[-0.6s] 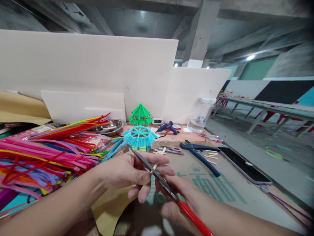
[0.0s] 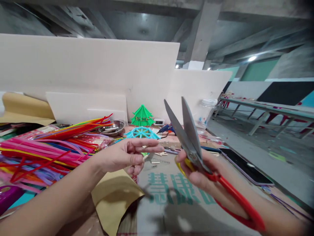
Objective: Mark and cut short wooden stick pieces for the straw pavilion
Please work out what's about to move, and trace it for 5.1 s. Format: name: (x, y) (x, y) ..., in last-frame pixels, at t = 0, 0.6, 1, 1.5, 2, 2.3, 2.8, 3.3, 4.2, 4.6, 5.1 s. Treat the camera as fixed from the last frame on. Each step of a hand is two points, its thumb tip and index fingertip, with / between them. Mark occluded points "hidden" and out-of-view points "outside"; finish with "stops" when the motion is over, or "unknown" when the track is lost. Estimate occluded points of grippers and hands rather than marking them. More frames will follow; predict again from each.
red and yellow handled scissors: (206, 169) (169, 182) (170, 186) (170, 186) (170, 186) (170, 186) (170, 186) (170, 186) (170, 186) (170, 186) (176, 184)
left hand: (145, 163)/(159, 144) (154, 162)/(156, 162) (161, 185)/(168, 182) (151, 168)/(153, 171) (152, 166)/(155, 170) (151, 166)/(156, 169) (151, 167)/(155, 170) (151, 167)/(156, 170) (151, 167)/(156, 169) (149, 163)/(158, 163) (150, 160)/(153, 162)
right hand: (183, 172)/(177, 164) (178, 185)/(167, 172) (170, 173)/(162, 173) (184, 150)/(180, 150) (165, 153)/(161, 153) (167, 154)/(163, 154) (169, 151)/(165, 152) (169, 153)/(165, 155) (169, 154)/(163, 154) (168, 152)/(164, 153) (158, 184)/(154, 175)

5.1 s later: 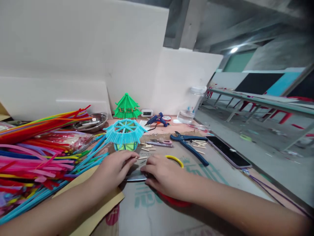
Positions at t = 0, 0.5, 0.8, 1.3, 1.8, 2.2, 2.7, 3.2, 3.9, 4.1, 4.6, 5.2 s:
red and yellow handled scissors: (164, 178) (179, 174) (196, 148) (186, 137) (194, 146) stops
tan sandpaper sheet: (91, 203) (91, 203) (91, 203) (93, 208) (145, 197) (158, 191) (159, 194) stops
short wooden stick piece: hidden hidden hidden hidden hidden (155, 169) (149, 167) (155, 159) (155, 161) (155, 164) (156, 171) hidden
left hand: (135, 158)/(139, 159) (108, 169)/(109, 175) (111, 173)/(111, 179) (113, 169)/(113, 175) (148, 155)/(150, 159) (153, 172)/(157, 170) (151, 170)/(153, 151) (146, 187)/(149, 181) (147, 194)/(150, 189) (146, 192)/(150, 187) (147, 193)/(149, 188) (147, 192)/(148, 190)
right hand: (145, 183)/(141, 173) (161, 156)/(157, 147) (175, 137)/(170, 132) (178, 131)/(176, 128) (155, 178)/(147, 160) (166, 166)/(162, 163) (149, 167)/(149, 168) (155, 153)/(157, 156) (153, 166)/(152, 161) (154, 162)/(152, 165) (154, 171)/(154, 173) (154, 173)/(153, 176)

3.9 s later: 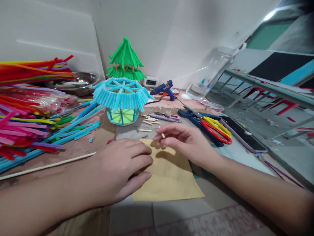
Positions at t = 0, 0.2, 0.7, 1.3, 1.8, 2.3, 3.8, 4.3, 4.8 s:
short wooden stick piece: (163, 136) (162, 140) (162, 148) hidden hidden (168, 135) (164, 152) (168, 139) (163, 146)
right hand: (160, 141)/(159, 135) (162, 138)/(158, 141) (159, 148)/(158, 150) (159, 150)/(157, 154) (160, 152)/(158, 156) (167, 132)/(167, 136) (159, 153)/(168, 144) (167, 142)/(161, 136) (164, 142)/(160, 146)

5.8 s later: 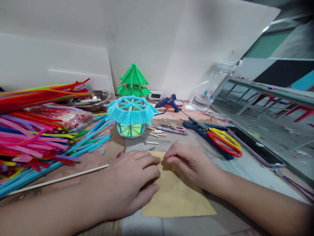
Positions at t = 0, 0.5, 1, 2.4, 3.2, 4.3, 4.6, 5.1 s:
short wooden stick piece: hidden hidden hidden hidden (174, 149) (173, 155) (170, 157) (170, 166)
left hand: (157, 187)/(159, 183) (159, 195)/(161, 183) (159, 195)/(160, 183) (158, 195)/(160, 182) (158, 189)/(161, 179) stops
right hand: (167, 158)/(167, 163) (166, 162)/(165, 167) (166, 163)/(165, 168) (165, 166)/(165, 173) (174, 149)/(173, 146) (171, 146)/(175, 149) (165, 158)/(168, 160) (164, 169)/(165, 173)

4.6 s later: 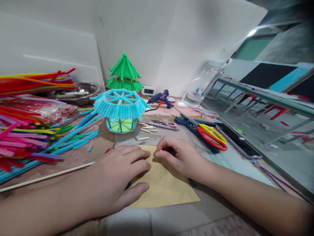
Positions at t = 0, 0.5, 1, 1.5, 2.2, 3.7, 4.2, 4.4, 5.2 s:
short wooden stick piece: (160, 152) (159, 161) (158, 156) (160, 153) (152, 170) (159, 155) (151, 166) (151, 164) (156, 160)
left hand: (147, 186)/(150, 174) (146, 186)/(151, 173) (148, 191)/(151, 173) (148, 189)/(150, 174) (148, 172)/(147, 171) (144, 167)/(144, 166) (149, 170)/(151, 169) (148, 167)/(149, 169) (144, 162)/(147, 167)
right hand: (156, 153)/(159, 155) (153, 163)/(155, 167) (151, 158)/(157, 162) (153, 156)/(156, 162) (150, 160)/(150, 170) (159, 145)/(158, 155) (151, 158)/(147, 164) (149, 159)/(146, 163) (157, 153)/(154, 162)

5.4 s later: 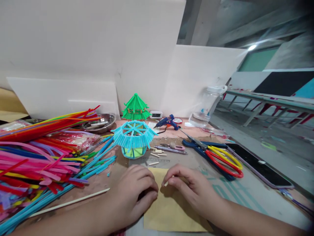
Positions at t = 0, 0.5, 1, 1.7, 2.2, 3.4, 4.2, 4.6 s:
short wooden stick piece: (166, 184) (169, 170) (170, 169) (165, 175) (159, 190) (160, 189) (163, 184) (166, 180)
left hand: (155, 192)/(158, 193) (152, 206)/(160, 191) (155, 209)/(163, 190) (157, 207)/(161, 191) (155, 190)/(158, 193) (154, 192)/(156, 193) (148, 193)/(148, 205) (157, 209)/(158, 192)
right hand: (168, 175)/(165, 183) (168, 170)/(166, 174) (167, 170)/(167, 174) (165, 172)/(166, 177) (159, 184)/(157, 189) (160, 188)/(161, 192) (165, 178)/(165, 184) (161, 183)/(165, 184)

